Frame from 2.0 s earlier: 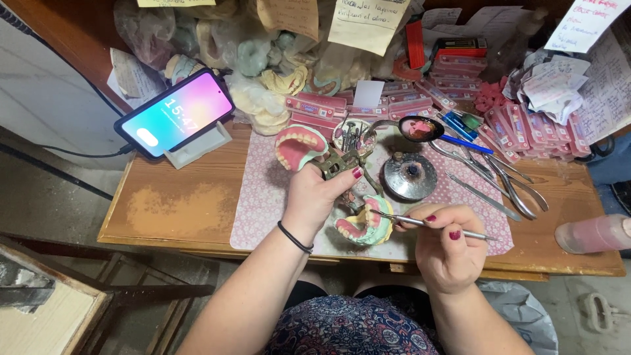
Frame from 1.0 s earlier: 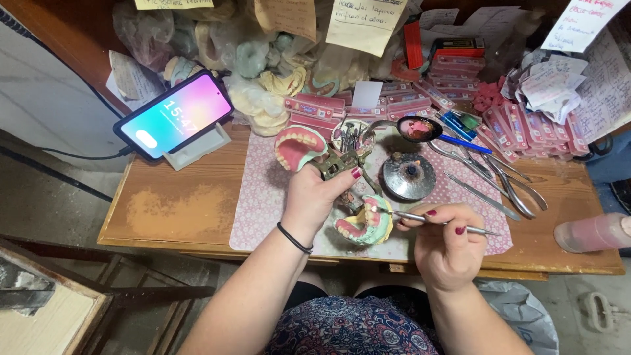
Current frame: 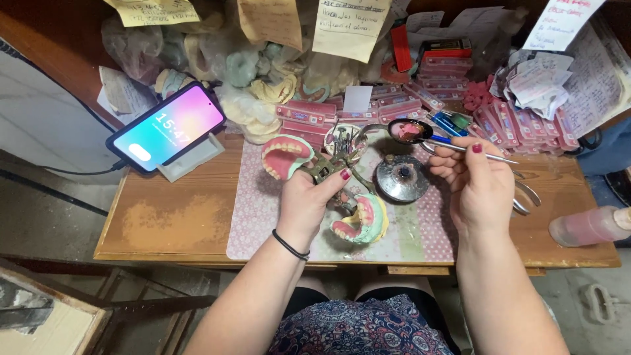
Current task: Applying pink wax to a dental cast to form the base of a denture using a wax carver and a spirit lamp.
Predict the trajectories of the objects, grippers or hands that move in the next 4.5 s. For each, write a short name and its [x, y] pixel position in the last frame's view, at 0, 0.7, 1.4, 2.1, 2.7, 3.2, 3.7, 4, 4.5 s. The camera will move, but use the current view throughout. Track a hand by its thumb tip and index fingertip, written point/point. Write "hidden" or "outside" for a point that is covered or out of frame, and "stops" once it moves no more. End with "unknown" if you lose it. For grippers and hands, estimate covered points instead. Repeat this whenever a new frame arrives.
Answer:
metal wax carver: [466, 151] [426, 215] [427, 236] [423, 230] [416, 220] [417, 213] [419, 215] [430, 221] [433, 233]
left hand: [348, 173]/[350, 181] [346, 171]/[347, 170] [344, 170]/[346, 170] [344, 171]/[346, 168] [352, 164]/[337, 181] [354, 168]/[332, 189] [357, 168]/[334, 192] [356, 165]/[334, 188] [345, 176]/[343, 174]
right hand: [473, 141]/[454, 141] [440, 216]/[425, 210] [449, 239]/[428, 231] [442, 232]/[422, 223] [440, 222]/[416, 213] [430, 213]/[409, 209] [431, 213]/[411, 209] [449, 222]/[425, 215] [441, 239]/[426, 223]

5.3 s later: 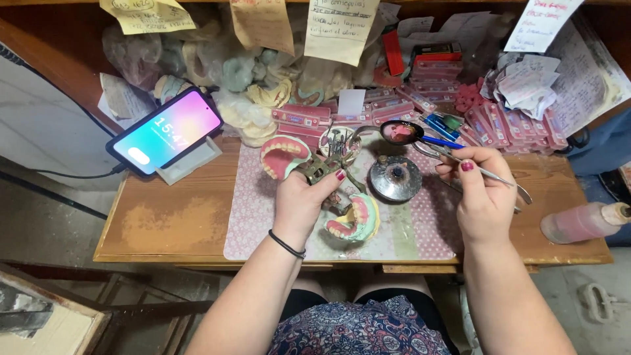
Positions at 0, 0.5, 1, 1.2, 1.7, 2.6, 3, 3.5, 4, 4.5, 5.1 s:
upper denture cast on metal hinge arm: [291, 160] [288, 158] [308, 170] [323, 184] [317, 225] [222, 199] [209, 195] stops
lower denture cast on articulator frame: [352, 216] [354, 214] [356, 241] [359, 264] [354, 273] [373, 230] [372, 222] [355, 231] [337, 212] [329, 192] [333, 174]
metal wax carver: [467, 164] [463, 185] [458, 210] [455, 222] [455, 222] [455, 222] [455, 222] [455, 222] [455, 222] [426, 212] [449, 177]
left hand: [340, 175]/[338, 180] [332, 163]/[319, 191] [342, 170]/[340, 202] [342, 192]/[341, 227] [340, 245]/[336, 209] [227, 212]/[199, 184] [203, 216]/[178, 175] [358, 268]/[336, 180] [347, 249]/[315, 176] [340, 229]/[293, 156] [343, 206]/[310, 139]
right hand: [465, 161]/[457, 155] [456, 197]/[451, 189] [416, 207]/[400, 196] [381, 200]/[352, 206] [383, 202]/[352, 229] [410, 174]/[407, 200] [417, 172]/[410, 196] [400, 181]/[388, 207] [446, 208]/[456, 205] [447, 221]/[453, 189] [446, 182]/[431, 172]

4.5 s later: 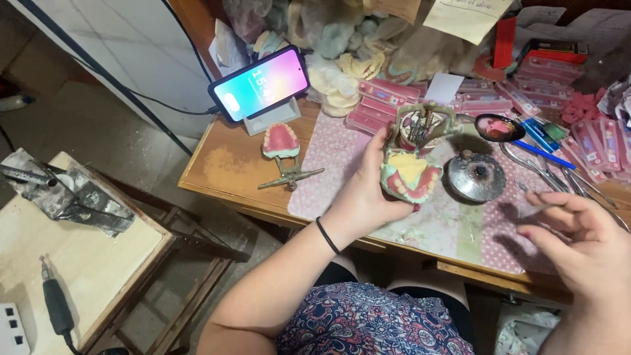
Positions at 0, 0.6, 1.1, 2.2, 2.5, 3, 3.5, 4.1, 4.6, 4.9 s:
lower denture cast on articulator frame: [411, 170] [417, 153] [423, 154] [429, 162] stops
metal wax carver: [537, 207] [589, 171] outside [576, 112] [565, 113] [552, 124] [551, 121] [556, 120] [547, 123] [546, 129]
left hand: [415, 209]/[381, 127] [419, 188]/[402, 113] [420, 190]/[405, 119] [424, 196]/[418, 119] [424, 198]/[417, 119] [425, 195]/[414, 118] stops
right hand: [525, 234]/[543, 201] [539, 191]/[522, 177] [568, 180]/[550, 168] [527, 203]/[509, 196] [523, 212]/[506, 201] [521, 222]/[506, 211] [520, 220]/[505, 208] [526, 219]/[513, 208] [525, 222]/[509, 211] [523, 224]/[508, 214]

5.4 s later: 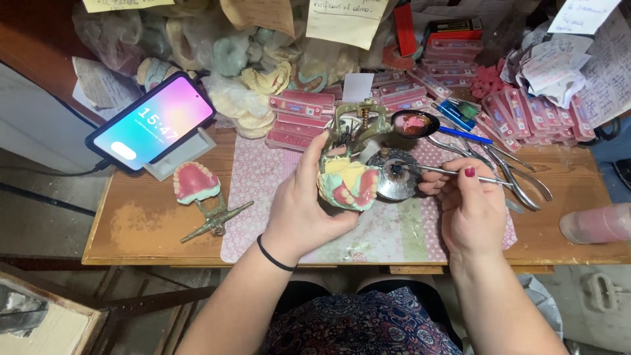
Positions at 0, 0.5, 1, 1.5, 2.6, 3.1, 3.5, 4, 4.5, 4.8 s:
metal wax carver: [458, 174] [456, 176] [457, 176] [457, 177] [429, 211] [433, 214] [432, 218] [430, 224] [424, 214] [424, 215]
left hand: [353, 212]/[325, 136] [352, 215]/[333, 137] [350, 211]/[332, 137] [350, 212]/[334, 137] [349, 214]/[339, 139] [351, 214]/[337, 137] [353, 214]/[335, 136] [352, 214]/[332, 140] [348, 212]/[341, 143] [348, 213]/[344, 142]
right hand: [466, 165]/[448, 167] [466, 167]/[444, 168] [465, 168]/[446, 168] [465, 169]/[446, 169] [432, 219]/[415, 209] [439, 222]/[422, 212] [436, 227]/[421, 217] [433, 230]/[414, 220] [428, 220]/[410, 210] [425, 219]/[409, 211]

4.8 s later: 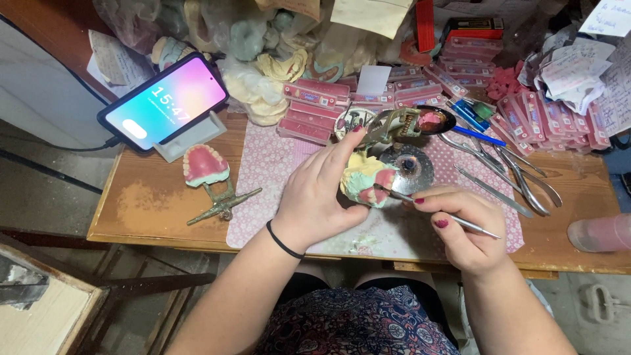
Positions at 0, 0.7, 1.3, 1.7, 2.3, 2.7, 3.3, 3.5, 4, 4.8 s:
metal wax carver: [437, 211] [492, 144] [449, 193] [445, 200] [450, 203] [452, 202] [453, 198] [450, 197] [457, 193] [478, 167]
left hand: [359, 205]/[362, 132] [356, 203]/[350, 127] [355, 206]/[359, 131] [357, 208]/[361, 131] [357, 207]/[359, 131] [356, 208]/[358, 131] [356, 208]/[355, 129] [357, 208]/[354, 131] [353, 210]/[351, 128] [369, 206]/[339, 128]
right hand: [438, 216]/[422, 207] [498, 135]/[481, 133] [453, 198]/[437, 191] [443, 201]/[429, 192] [451, 207]/[436, 200] [455, 209]/[439, 198] [460, 208]/[445, 196] [457, 208]/[441, 196] [468, 203]/[454, 192] [484, 157]/[465, 159]

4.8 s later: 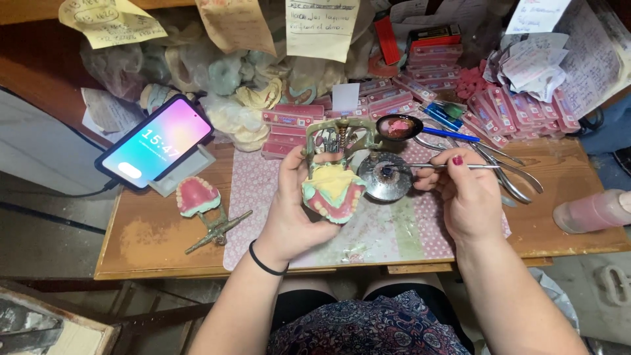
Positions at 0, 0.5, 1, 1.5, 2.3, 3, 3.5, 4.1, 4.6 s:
metal wax carver: [449, 167] [465, 143] [473, 166] [434, 185] [413, 190] [441, 173] [428, 200] [429, 196] [423, 202]
left hand: [347, 216]/[306, 148] [348, 216]/[313, 149] [347, 216]/[318, 149] [344, 220]/[324, 148] [337, 224]/[307, 147] [338, 220]/[317, 152] [337, 220]/[324, 152] stops
right hand: [452, 157]/[436, 160] [467, 135]/[451, 135] [473, 158]/[458, 159] [443, 181]/[429, 181] [431, 185]/[415, 186] [452, 165]/[436, 166] [435, 198]/[418, 195] [434, 198]/[416, 194] [420, 204]/[402, 200]

